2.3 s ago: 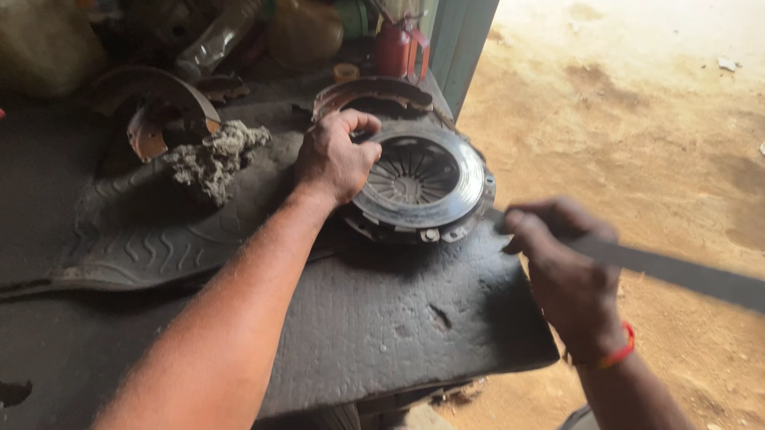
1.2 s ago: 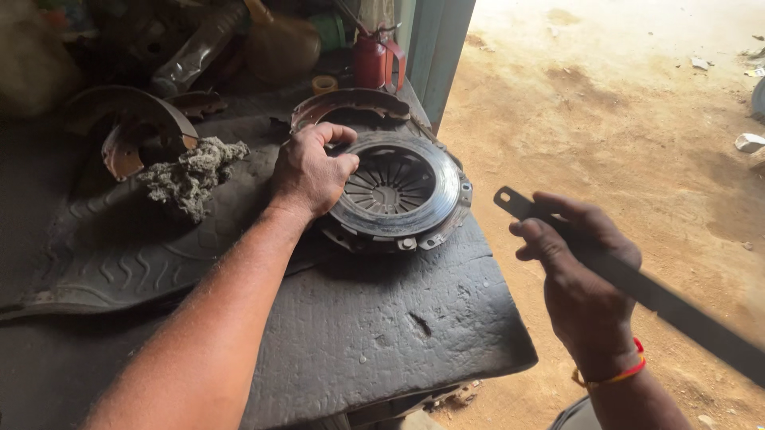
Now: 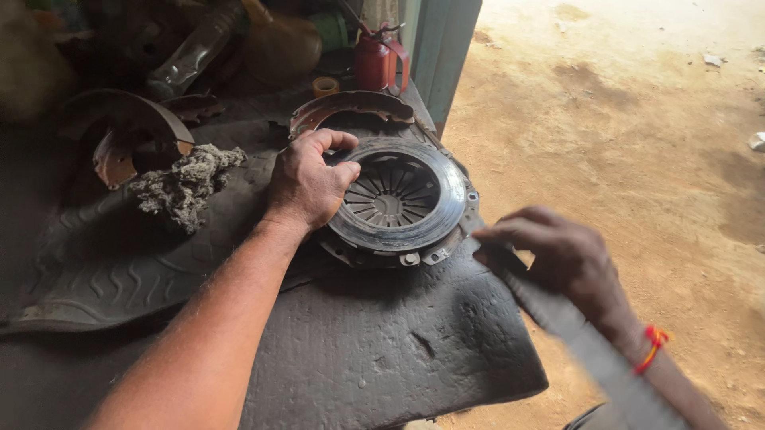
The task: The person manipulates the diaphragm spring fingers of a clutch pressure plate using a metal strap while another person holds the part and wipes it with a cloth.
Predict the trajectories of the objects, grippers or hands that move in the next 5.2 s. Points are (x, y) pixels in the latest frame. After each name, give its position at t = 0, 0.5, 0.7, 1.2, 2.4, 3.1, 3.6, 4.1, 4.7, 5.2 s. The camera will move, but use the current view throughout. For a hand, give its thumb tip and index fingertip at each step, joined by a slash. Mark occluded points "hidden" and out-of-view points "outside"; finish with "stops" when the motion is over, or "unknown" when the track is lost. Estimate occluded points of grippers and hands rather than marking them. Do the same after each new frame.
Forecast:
long flat metal strap: (574, 334) (580, 337) (605, 338) (533, 318) (572, 323) (566, 325) (528, 340) (538, 342) (560, 341) (616, 309)
left hand: (353, 165)/(349, 143) (353, 159)/(348, 135) (361, 165)/(356, 141) (468, 233)/(422, 183) (398, 177)/(392, 169) (399, 171)/(389, 163) (396, 170)/(386, 165) (400, 171)/(391, 164) stops
right hand: (480, 251)/(475, 235) (482, 243)/(478, 226) (493, 231)/(490, 218) (478, 245)/(487, 224) (476, 259)/(474, 244) (479, 264)/(478, 243) (463, 280)/(462, 251) (462, 272)/(464, 250) (462, 248)/(463, 234) (498, 221)/(498, 212)

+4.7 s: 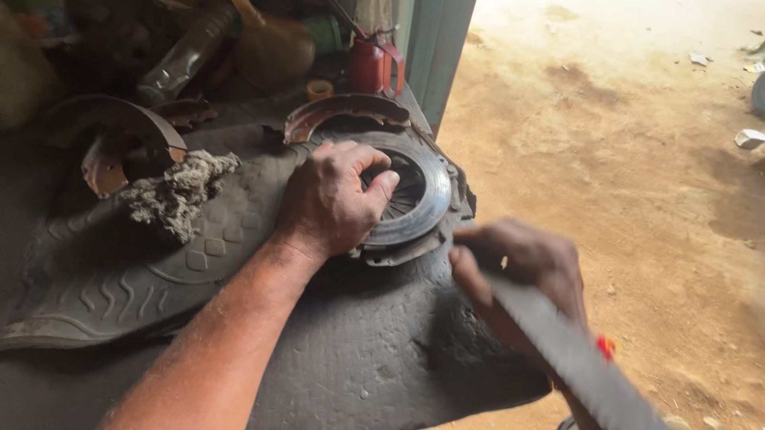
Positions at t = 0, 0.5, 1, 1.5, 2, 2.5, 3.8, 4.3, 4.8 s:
long flat metal strap: (559, 344) (615, 311) (638, 225) (635, 248) (635, 291) (647, 266) (642, 269) (631, 278) (626, 270)
right hand: (458, 250)/(459, 235) (494, 222)/(494, 212) (478, 202)/(481, 204) (470, 198)/(481, 205) (466, 213)/(470, 211) (475, 202)/(474, 196) (469, 206)/(469, 201) (491, 236)/(479, 210) (504, 228)/(493, 203)

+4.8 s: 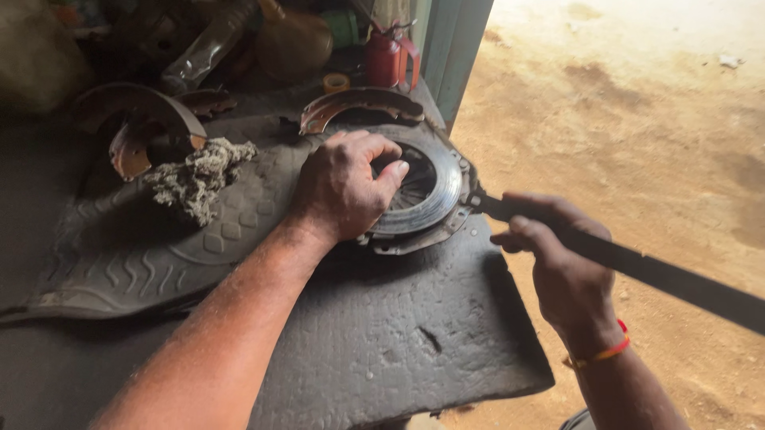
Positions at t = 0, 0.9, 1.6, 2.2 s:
long flat metal strap: (633, 265) (576, 278) (591, 290) (608, 293)
right hand: (516, 221)/(505, 197) (498, 234)/(490, 212) (497, 235)/(497, 208) (514, 232)/(512, 206)

